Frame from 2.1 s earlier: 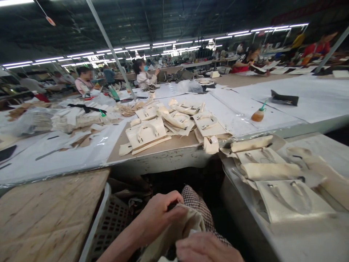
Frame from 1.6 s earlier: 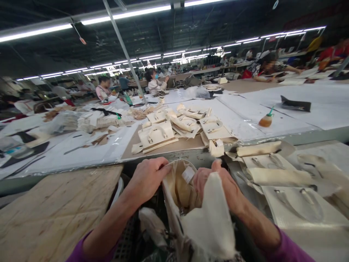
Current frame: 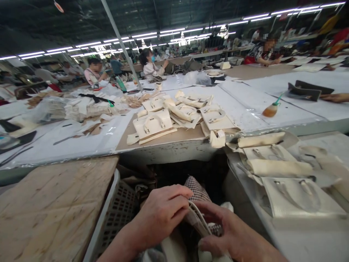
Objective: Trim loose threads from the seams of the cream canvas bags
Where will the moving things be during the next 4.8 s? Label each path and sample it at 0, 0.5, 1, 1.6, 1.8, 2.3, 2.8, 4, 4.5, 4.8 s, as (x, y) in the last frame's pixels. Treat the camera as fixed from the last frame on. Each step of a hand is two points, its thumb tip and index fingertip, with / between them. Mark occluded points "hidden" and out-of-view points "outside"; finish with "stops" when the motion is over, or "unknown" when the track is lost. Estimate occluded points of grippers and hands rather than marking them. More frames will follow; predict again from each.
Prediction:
cream canvas bag: (194, 239) (206, 246) (211, 246) (207, 242) (205, 244) (205, 233) (205, 230) (198, 232) (194, 220) (193, 217)
left hand: (188, 206)/(189, 213) (188, 213)/(193, 227) (205, 210)/(199, 217) (202, 211)/(201, 217) (201, 210)/(203, 215) (202, 202)/(202, 210) (205, 197)/(203, 205) (201, 202)/(200, 210) (189, 194)/(189, 202) (191, 189)/(190, 197)
right hand: (204, 250)/(188, 205) (204, 225)/(195, 210) (207, 213)/(201, 216) (222, 227)/(230, 241) (215, 224)/(213, 208) (217, 217)/(204, 203) (216, 217)/(204, 210) (203, 208)/(200, 213) stops

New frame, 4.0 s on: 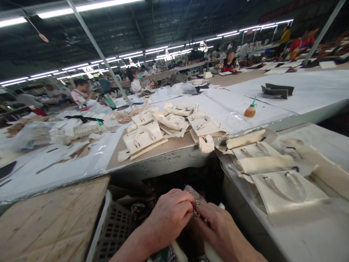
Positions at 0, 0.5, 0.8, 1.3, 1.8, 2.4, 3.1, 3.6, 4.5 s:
cream canvas bag: (191, 244) (187, 231) (185, 229) (185, 230) (179, 239) (181, 238) (182, 236) (178, 240) (181, 243)
left hand: (191, 211)/(191, 219) (179, 205)/(179, 213) (181, 200)/(181, 207) (181, 201)/(181, 207) (183, 212)/(174, 205) (174, 216)/(175, 216) (171, 219)/(174, 219) (171, 223)/(174, 220) (175, 214)/(174, 228)
right hand: (195, 217)/(193, 223) (197, 217)/(192, 222) (198, 217)/(192, 223) (199, 217)/(194, 223) (190, 227)/(187, 220) (187, 212)/(178, 208) (184, 216)/(177, 218) (183, 220)/(179, 221) (178, 222)/(175, 229)

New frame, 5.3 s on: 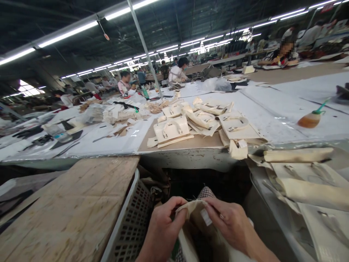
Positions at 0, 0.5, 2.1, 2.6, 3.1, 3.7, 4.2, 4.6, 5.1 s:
cream canvas bag: (202, 234) (207, 213) (210, 228) (203, 220) (203, 216) (202, 217) (204, 222) (204, 226) (205, 222)
left hand: (188, 209)/(190, 212) (198, 189)/(198, 186) (191, 194)/(191, 187) (190, 192)/(192, 198) (193, 190)/(196, 196) (190, 192)/(194, 197) (190, 198)/(195, 204) (190, 201)/(193, 208) (196, 194)/(199, 200)
right hand: (207, 204)/(200, 205) (215, 190)/(210, 193) (216, 194)/(210, 194) (215, 197)/(209, 197) (216, 197)/(209, 197) (214, 196)/(208, 196) (213, 197)/(208, 197) stops

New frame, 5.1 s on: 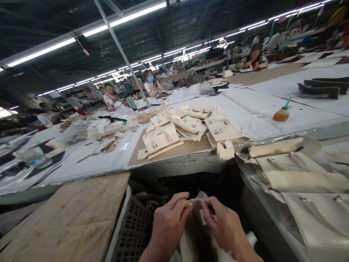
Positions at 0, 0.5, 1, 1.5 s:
cream canvas bag: (198, 233) (200, 232) (201, 232) (198, 224)
left hand: (186, 205)/(190, 211) (188, 208)/(193, 215) (190, 213)/(193, 219) (187, 200)/(189, 210)

